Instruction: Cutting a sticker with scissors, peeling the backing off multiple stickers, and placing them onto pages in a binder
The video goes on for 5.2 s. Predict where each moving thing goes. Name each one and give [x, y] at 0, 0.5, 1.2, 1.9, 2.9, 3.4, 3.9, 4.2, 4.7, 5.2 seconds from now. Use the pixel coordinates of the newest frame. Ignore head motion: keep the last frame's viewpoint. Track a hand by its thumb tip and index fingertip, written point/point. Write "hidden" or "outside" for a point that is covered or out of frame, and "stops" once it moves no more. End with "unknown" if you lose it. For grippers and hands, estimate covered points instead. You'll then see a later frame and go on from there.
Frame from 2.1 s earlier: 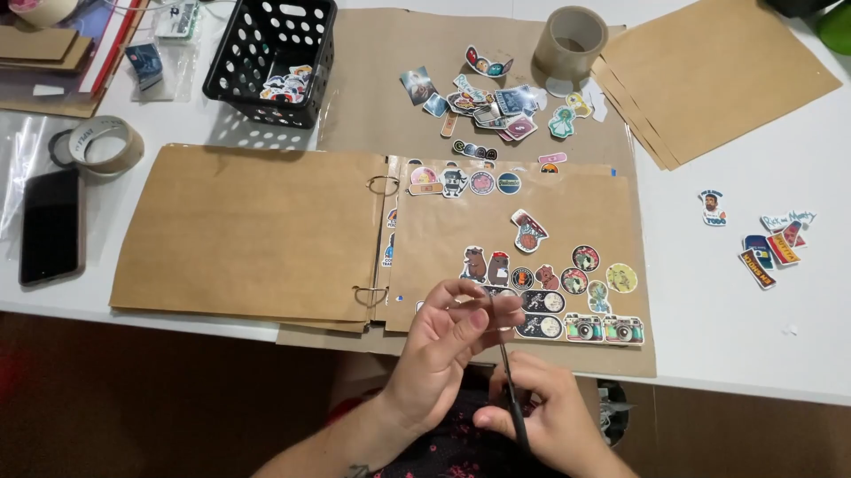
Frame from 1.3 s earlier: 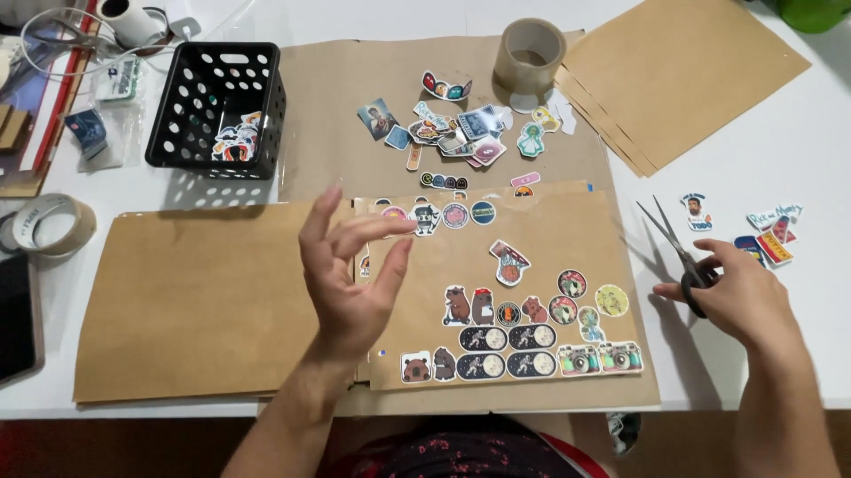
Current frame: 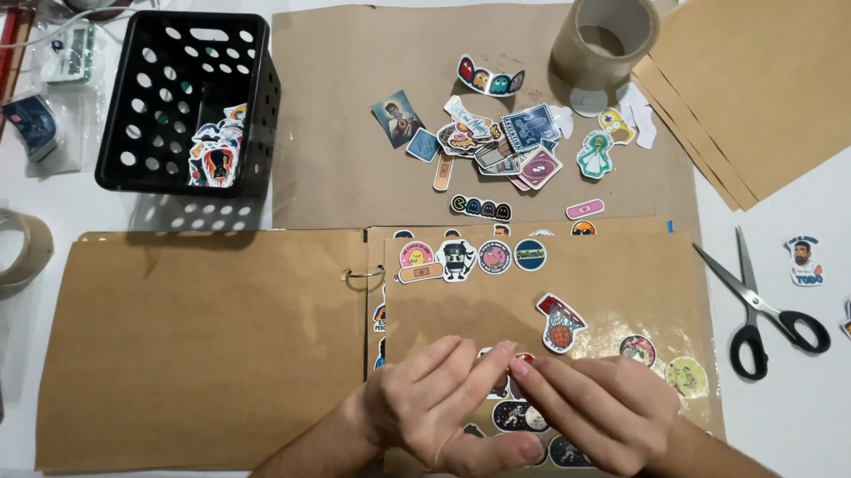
blue diamond sticker: [423, 145] [423, 145] [423, 145] [423, 145] [423, 145] [423, 145] [416, 143] [405, 211] [456, 272] [456, 266]
small clear tape piece: [512, 356] [519, 339] [513, 351] [504, 345] [458, 315] [381, 252] [371, 245] hidden hidden hidden
small clear tape piece: hidden hidden hidden hidden [400, 218] [302, 196] [292, 193] [296, 185] hidden hidden
left hand: [528, 445]/[534, 439] [487, 437]/[505, 433] [496, 396]/[503, 419] [501, 343]/[444, 240] [444, 310]/[391, 233] [365, 255]/[306, 209] [358, 247]/[298, 202] [404, 253]/[300, 191] [447, 288]/[379, 192] [447, 288]/[384, 193]
right hand: [537, 386]/[526, 367] [531, 338]/[524, 336] [509, 350]/[510, 354] [517, 361]/[511, 345] [540, 311]/[543, 277] [445, 133]/[430, 74] [417, 137]/[396, 83] [410, 215]/[410, 150] [457, 286]/[462, 260] [465, 278]/[469, 262]

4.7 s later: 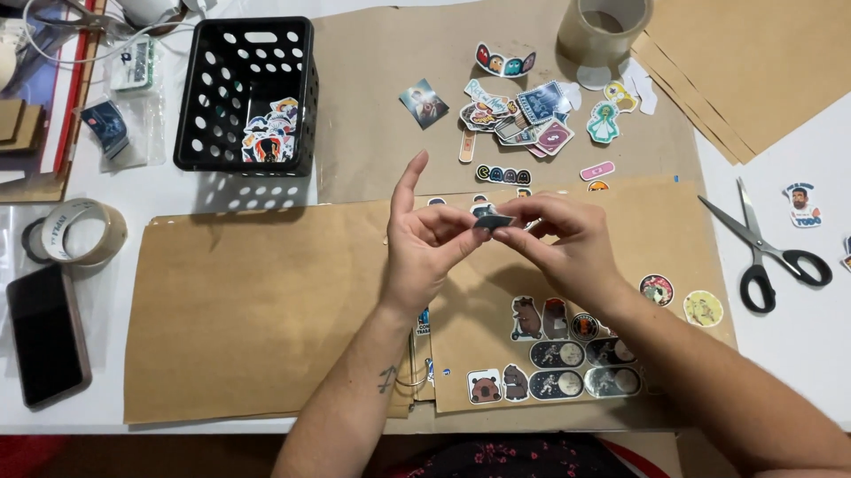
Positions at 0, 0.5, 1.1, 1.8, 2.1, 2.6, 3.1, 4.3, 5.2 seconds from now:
blue diamond sticker: [493, 222] [492, 219] [491, 221] [493, 216] [598, 212] [584, 211] stops
small clear tape piece: hidden hidden hidden hidden hidden hidden hidden [557, 254] [648, 446]
left hand: [488, 232]/[423, 156] [487, 233]/[426, 159] [491, 234]/[418, 156] [484, 224]/[413, 160] [460, 207]/[427, 172] [441, 201]/[411, 161] [443, 201]/[411, 160] [506, 302]/[549, 250] [616, 477]/[657, 471]
right hand: [496, 232]/[499, 208] [500, 229]/[503, 216] [498, 222]/[501, 212] [500, 216]/[497, 201] [607, 203]/[590, 181] [587, 202]/[572, 159] [588, 207]/[581, 160] [604, 245]/[604, 207] [649, 432]/[643, 424]

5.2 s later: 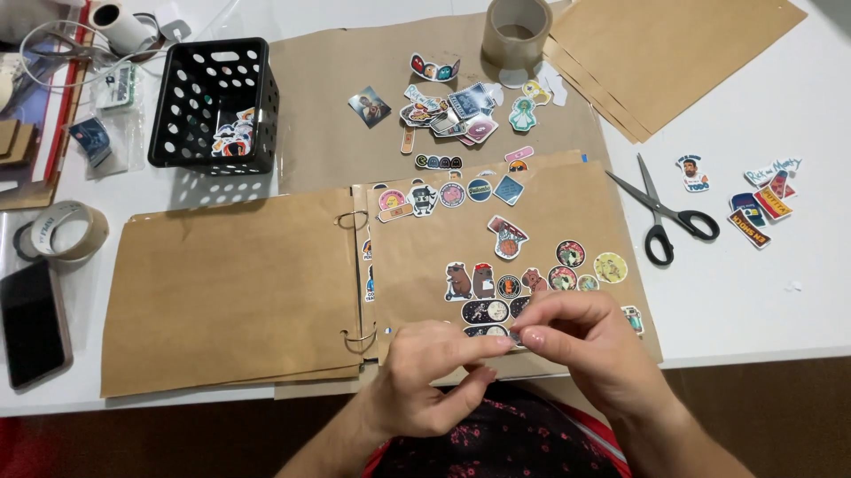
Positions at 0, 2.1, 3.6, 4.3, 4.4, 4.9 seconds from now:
small clear tape piece: [515, 340] [481, 385] [502, 381] [504, 361] stops
left hand: [487, 363]/[504, 344] [460, 406]/[465, 402] [497, 393]/[498, 395] [490, 378]/[505, 364] [497, 366]/[494, 327] [497, 362]/[492, 288]
right hand: [523, 336]/[520, 331] [494, 368]/[499, 375] [499, 322]/[482, 312] [508, 365]/[509, 371] [510, 359]/[505, 360] [522, 367]/[507, 352]

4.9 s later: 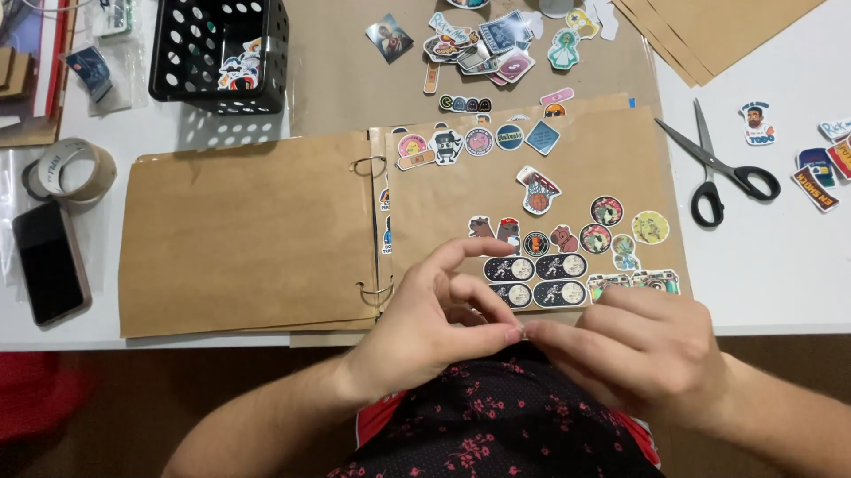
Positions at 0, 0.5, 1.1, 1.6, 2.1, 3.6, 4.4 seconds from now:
bunch of assorted stickers: [452, 45] [452, 45] [452, 45] [452, 45] [458, 43] [430, 10] [423, 40]
small clear tape piece: [523, 332] [525, 327] [521, 332] [544, 234] [607, 125] [595, 136] [592, 138]
left hand: [519, 334]/[516, 253] [520, 330]/[519, 258] [514, 339]/[515, 262] [485, 252]/[500, 239] [457, 81]/[457, 60] [412, 38]/[407, 52] [430, 66]/[424, 50]
right hand: [547, 342]/[531, 325] [536, 331]/[531, 328] [554, 348]/[534, 330] [558, 253]/[554, 233] [609, 144]/[608, 129] [604, 152]/[602, 133] [601, 153]/[596, 136]

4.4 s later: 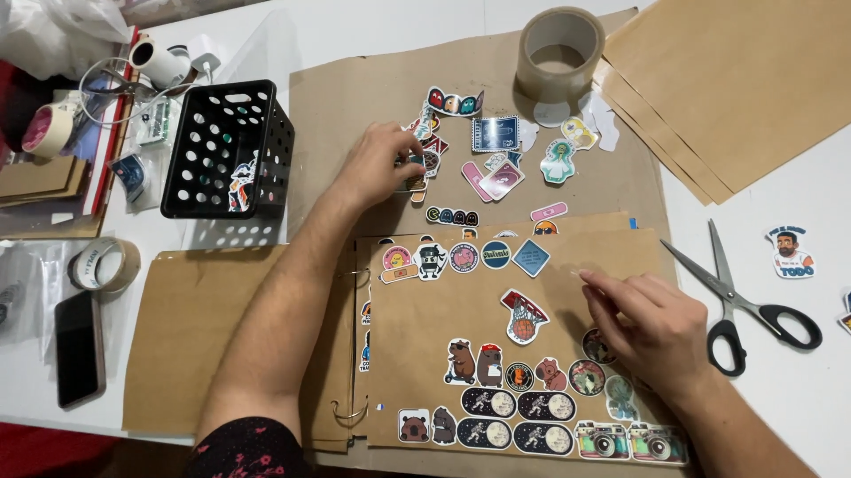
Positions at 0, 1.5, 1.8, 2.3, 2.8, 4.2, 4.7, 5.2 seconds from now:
blue diamond sticker: hidden [377, 123] [372, 142] [551, 368] [558, 390] [541, 429] [481, 446] [475, 423]
small clear tape piece: [580, 272] [585, 267] [601, 260] [564, 363] [568, 373] hidden hidden hidden
left hand: [425, 171]/[419, 157] [380, 116]/[380, 113] [374, 147]/[370, 145] [522, 377]/[527, 370] [540, 386]/[538, 385] [528, 410]/[535, 417] [463, 438]/[471, 439] [460, 426]/[459, 417]
right hand: [591, 288]/[583, 273] [594, 283]/[588, 270] [596, 287]/[602, 266] [551, 390]/[567, 363] [580, 394]/[572, 369] [556, 409]/[546, 405] [499, 461]/[498, 426] [512, 424]/[506, 418]

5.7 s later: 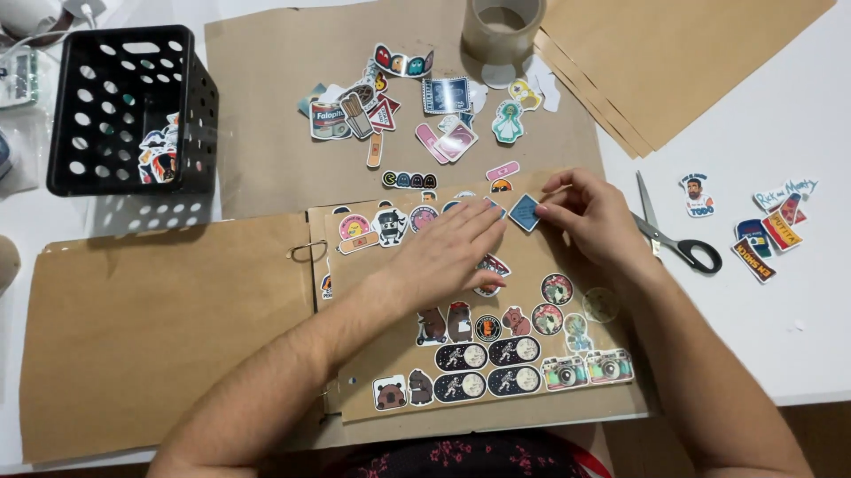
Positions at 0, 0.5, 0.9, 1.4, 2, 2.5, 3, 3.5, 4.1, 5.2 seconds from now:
tall brown tape roll: [501, 28] [501, 28] [501, 28] [501, 28] [501, 28] [501, 28] [501, 28] [501, 28] [491, 15] outside
left hand: [506, 281]/[502, 225] [503, 279]/[501, 224] [504, 278]/[501, 220] [517, 275]/[510, 212] [518, 289]/[510, 216] [517, 300]/[517, 211] [380, 205]/[379, 161] [301, 190]/[302, 174] [296, 196]/[298, 184] [298, 197]/[301, 184]
right hand: [540, 213]/[543, 192] [537, 207]/[542, 188] [538, 205]/[539, 184] [537, 204]/[541, 182] [540, 214]/[526, 215] [549, 216]/[523, 222] [652, 154]/[568, 160] [514, 171]/[506, 159] [498, 39]/[503, 38] [416, 59]/[436, 19]

